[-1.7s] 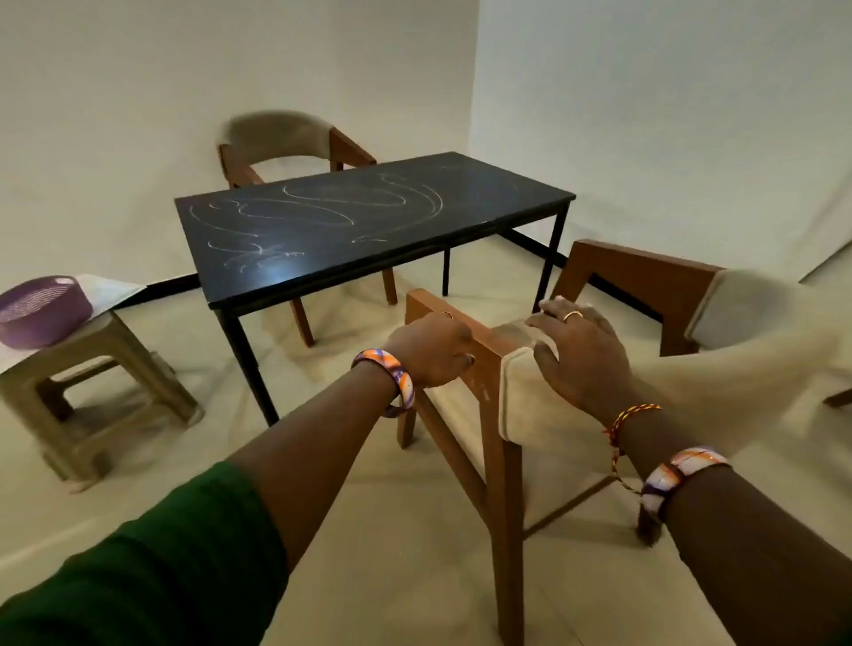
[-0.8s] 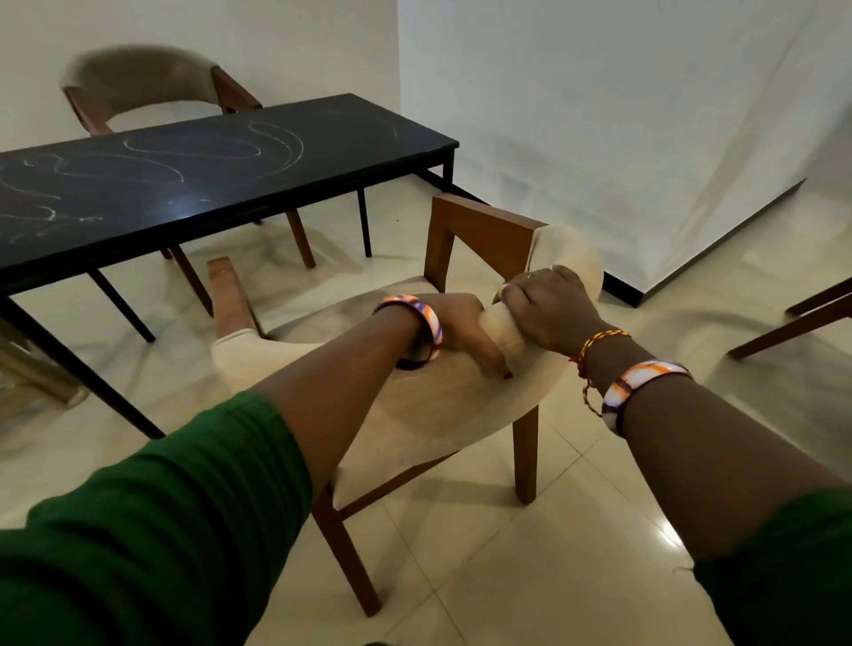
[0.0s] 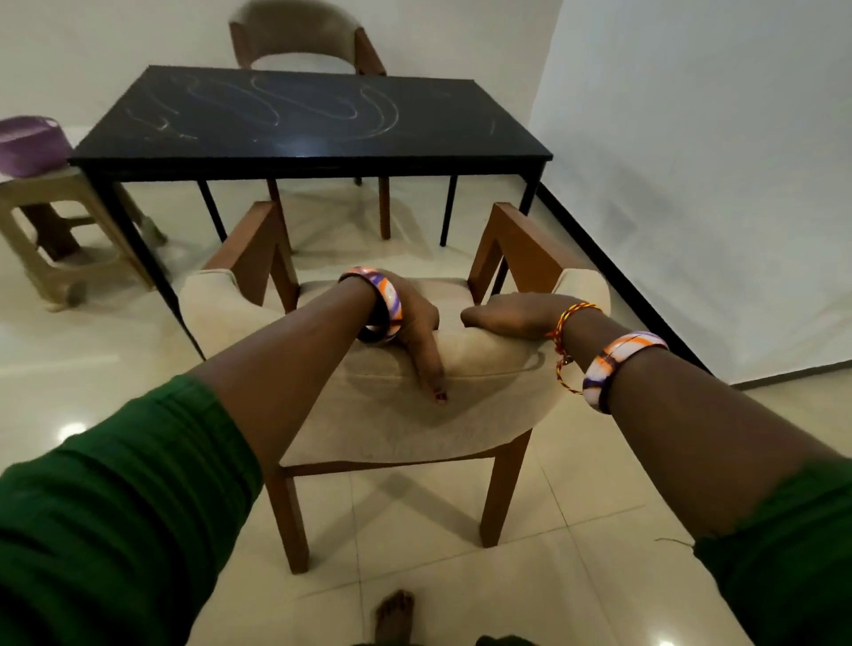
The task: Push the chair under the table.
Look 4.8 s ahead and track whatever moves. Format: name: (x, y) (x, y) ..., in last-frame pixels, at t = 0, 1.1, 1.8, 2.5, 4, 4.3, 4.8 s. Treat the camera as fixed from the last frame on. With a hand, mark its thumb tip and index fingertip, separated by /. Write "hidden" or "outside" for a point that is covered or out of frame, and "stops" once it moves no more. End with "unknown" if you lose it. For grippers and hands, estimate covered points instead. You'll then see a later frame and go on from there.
wooden armchair with beige upholstery: (395, 370) (384, 381) (379, 349) (380, 352) (391, 316) stops
left hand: (444, 388)/(429, 360) (453, 339)/(430, 350) (447, 265)/(417, 285) (428, 263)/(406, 284) (407, 201)/(393, 227) (411, 202)/(398, 226) (428, 205)/(405, 226)
right hand: (470, 317)/(482, 332) (539, 355)/(525, 355) (491, 264)/(490, 284) (501, 259)/(492, 283) (479, 201)/(470, 221) (489, 205)/(477, 218) (490, 206)/(479, 221)

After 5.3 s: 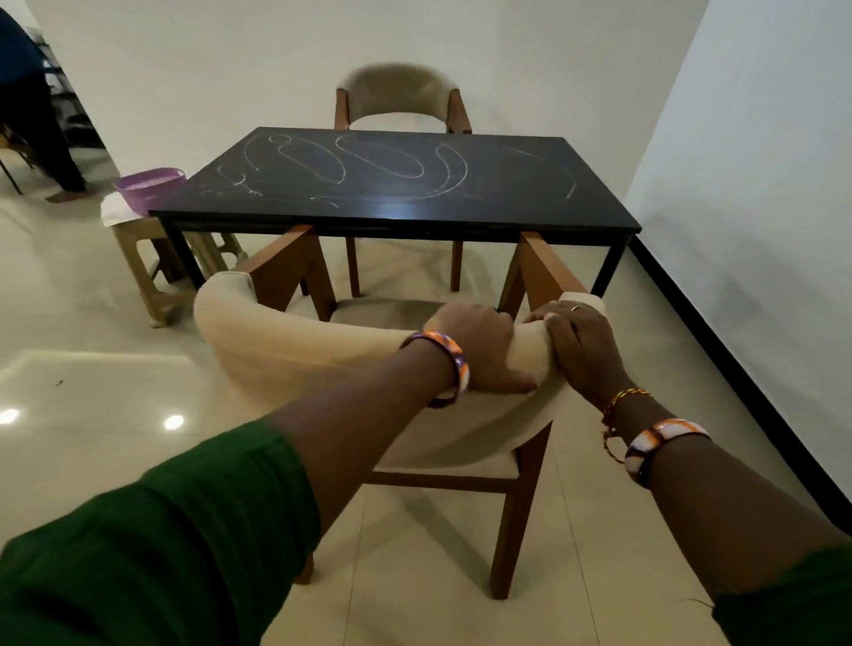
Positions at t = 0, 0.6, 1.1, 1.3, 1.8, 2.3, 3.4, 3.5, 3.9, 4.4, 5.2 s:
wooden armchair with beige upholstery: (406, 386) (334, 391) stops
wooden armchair with beige upholstery: (399, 104) (399, 104) (399, 104) (399, 104) (399, 104) (399, 104) (399, 104) (399, 104) (399, 104) (419, 126) (447, 125)
left hand: (535, 375)/(503, 330) (589, 300)/(572, 295) (538, 250)/(528, 254) (538, 246)/(519, 246) (593, 177)/(584, 171) (644, 182)/(637, 182) (527, 116)/(520, 118) (522, 115)/(515, 118) (482, 105)/(471, 102) (450, 99)/(452, 111) (476, 96)/(480, 109)
right hand: (550, 311)/(528, 322) (570, 281)/(547, 270) (540, 246)/(520, 241) (534, 239)/(514, 234) (599, 181)/(590, 174) (658, 193)/(654, 199) (529, 113)/(521, 119) (524, 109)/(517, 114) (493, 99)/(486, 102) (457, 104)/(444, 96) (486, 94)/(474, 96)

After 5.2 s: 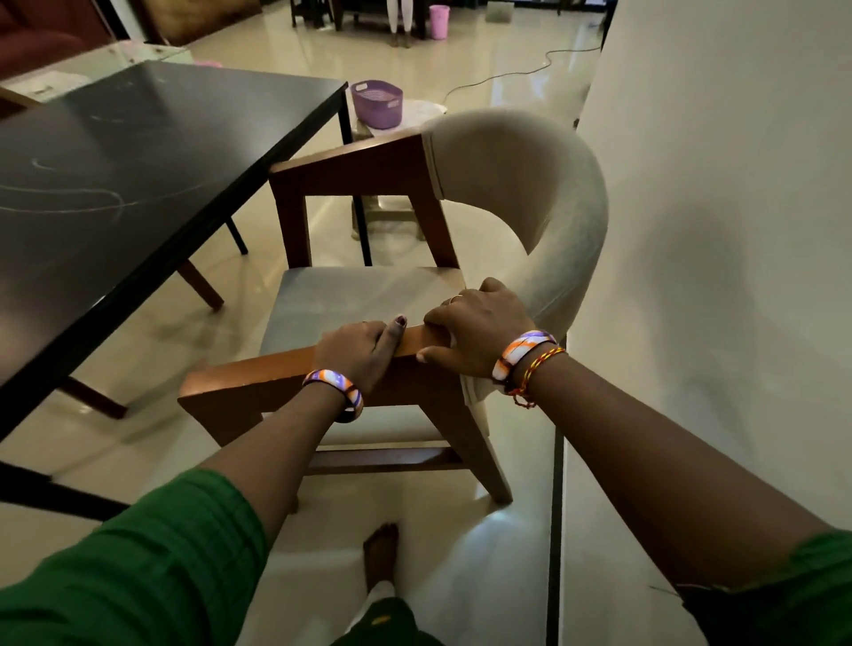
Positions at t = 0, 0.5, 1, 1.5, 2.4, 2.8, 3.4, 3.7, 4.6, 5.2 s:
wooden armchair with beige upholstery: (406, 300) (403, 290) (395, 267) (382, 246) (375, 259) (377, 257) (371, 268) (370, 252) (350, 288) (350, 288)
left hand: (402, 316)/(382, 351) (399, 321)/(378, 341) (372, 293)/(353, 312) (321, 258)/(313, 281) (286, 274)/(279, 298) (284, 263)/(278, 293) (361, 258)/(355, 294) (451, 224)/(445, 232) (484, 117)/(440, 124) (450, 107)/(437, 126)
right hand: (413, 351)/(428, 321) (430, 303)/(482, 310) (401, 267)/(451, 290) (343, 248)/(389, 271) (303, 279)/(342, 298) (298, 273)/(340, 293) (356, 245)/(384, 264) (450, 185)/(455, 216) (425, 121)/(415, 119) (400, 123)/(411, 144)

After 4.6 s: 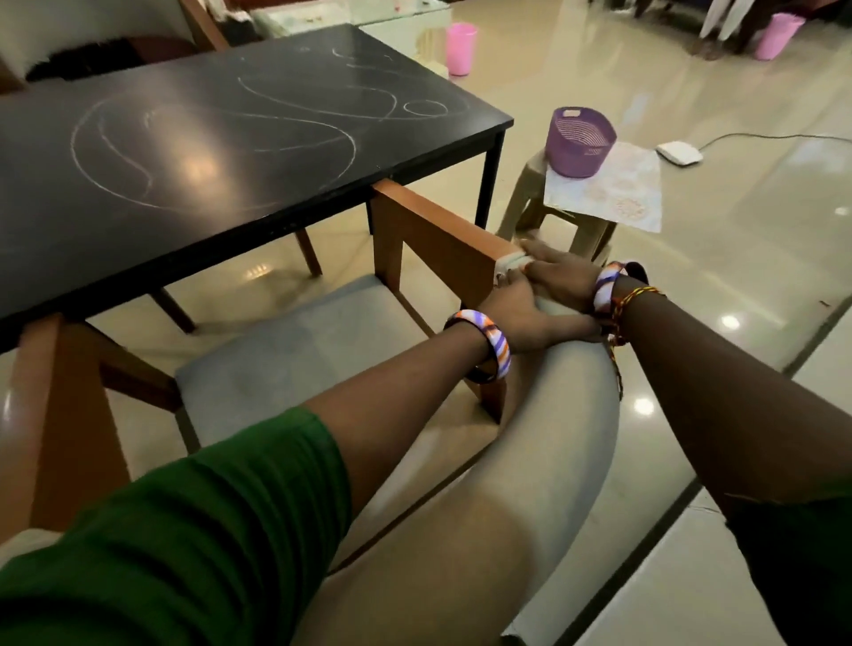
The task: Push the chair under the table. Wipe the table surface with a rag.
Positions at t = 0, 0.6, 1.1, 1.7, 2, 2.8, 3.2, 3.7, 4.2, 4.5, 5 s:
checkered cloth rag: hidden hidden hidden (577, 146) (577, 146) (577, 146) (570, 145) (566, 155) (587, 94) (568, 48) (514, 63)
left hand: (594, 327)/(533, 279) (558, 268)/(513, 290) (506, 269)/(465, 256) (484, 241)/(459, 237) (560, 204)/(531, 203) (572, 123)/(558, 126) (565, 113)/(549, 131) (552, 137)/(547, 146) (559, 96)/(552, 114) (534, 36)/(555, 53) (503, 27)/(511, 29)
right hand: (517, 261)/(518, 242) (490, 239)/(505, 265) (488, 245)/(520, 281) (541, 269)/(536, 274) (555, 231)/(548, 235) (580, 123)/(577, 132) (560, 146)/(567, 147) (566, 149)/(566, 148) (585, 82)/(588, 88) (560, 35)/(563, 35) (508, 47)/(499, 67)

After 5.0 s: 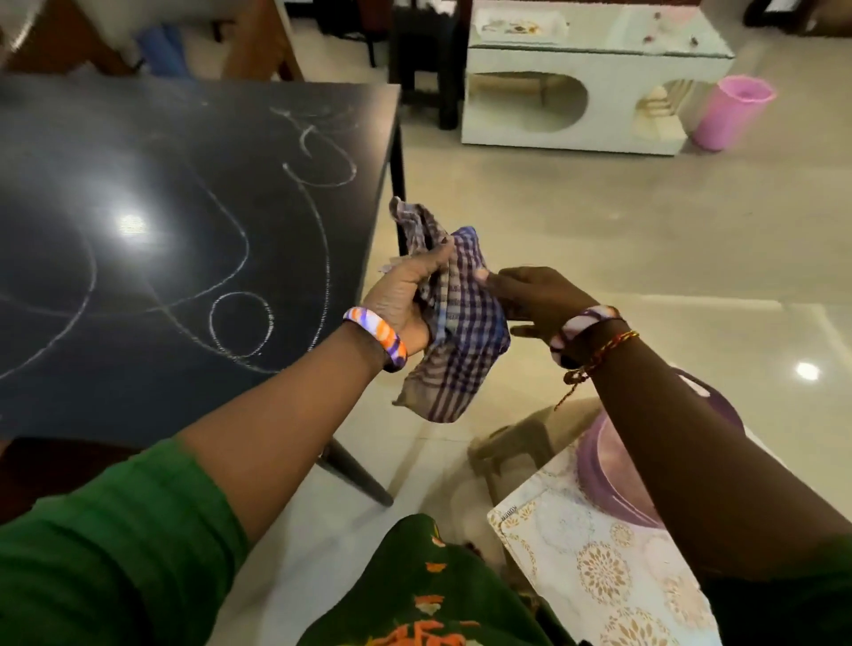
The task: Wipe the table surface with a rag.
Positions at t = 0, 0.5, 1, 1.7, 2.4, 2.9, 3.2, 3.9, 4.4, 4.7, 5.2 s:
checkered cloth rag: (453, 320) (336, 273) (184, 261) (111, 151) (245, 172) (184, 191) (217, 164) (241, 162) (280, 150) (282, 126) (247, 75)
left hand: (452, 247)/(478, 255) (289, 218)/(307, 203) (145, 276)/(118, 228) (64, 157)/(51, 156) (177, 235)/(141, 233) (77, 298)/(64, 300) (78, 298)/(66, 301) (81, 291)/(67, 294) (238, 157)/(246, 185) (243, 129)/(248, 130) (223, 90)/(216, 124)
right hand: (470, 280)/(480, 287) (355, 227)/(348, 255) (179, 202)/(164, 164) (139, 115)/(112, 114) (238, 229)/(181, 224) (145, 237)/(104, 215) (152, 184)/(135, 150) (196, 200)/(161, 177) (260, 144)/(247, 116) (256, 124)/(260, 131) (244, 67)/(232, 69)

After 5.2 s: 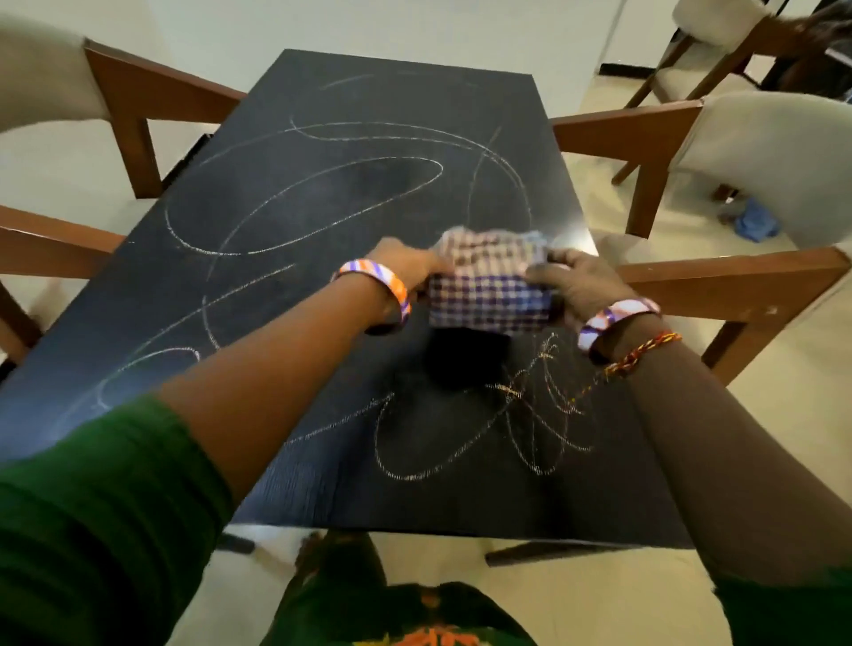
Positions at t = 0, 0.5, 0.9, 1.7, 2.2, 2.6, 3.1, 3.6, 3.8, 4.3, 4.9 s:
checkered cloth rag: (490, 282) (469, 352) (514, 346) (562, 325) (612, 358) (608, 337) (610, 353) (540, 398) (585, 427) (591, 405) (639, 432)
left hand: (454, 265)/(432, 274) (393, 307)/(382, 295) (379, 314)/(381, 297) (381, 312)/(383, 294) (380, 315)/(382, 296) (385, 318)/(383, 296) stops
right hand: (516, 275)/(519, 263) (450, 349)/(435, 317) (462, 363)/(486, 320) (513, 308)/(533, 275) (588, 330)/(620, 304) (582, 311)/(614, 289) (559, 347)/(584, 314) (492, 393)/(512, 346) (539, 417)/(559, 371) (559, 395)/(587, 358) (599, 415)/(638, 383)

